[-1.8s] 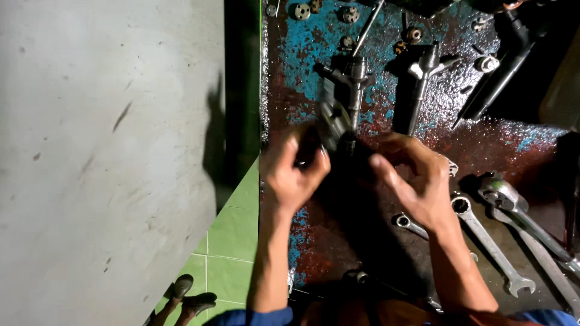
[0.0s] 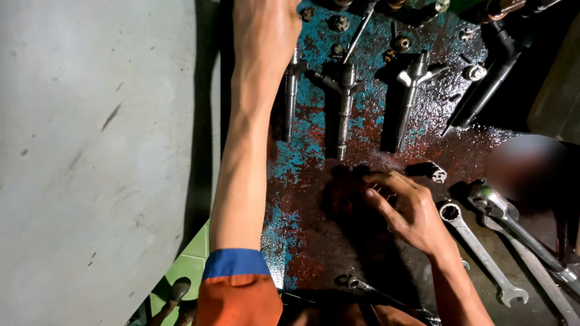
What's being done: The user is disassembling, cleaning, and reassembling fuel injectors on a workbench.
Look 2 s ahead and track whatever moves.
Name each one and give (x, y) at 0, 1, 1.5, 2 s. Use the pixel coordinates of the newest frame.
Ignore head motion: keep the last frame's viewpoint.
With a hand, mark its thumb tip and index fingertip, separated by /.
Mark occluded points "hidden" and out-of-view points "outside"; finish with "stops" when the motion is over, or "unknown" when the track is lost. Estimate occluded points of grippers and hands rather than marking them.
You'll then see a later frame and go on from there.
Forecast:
right hand: (371, 195)/(366, 183) (341, 158)/(336, 148) (397, 209)/(404, 197) (425, 302)/(440, 259)

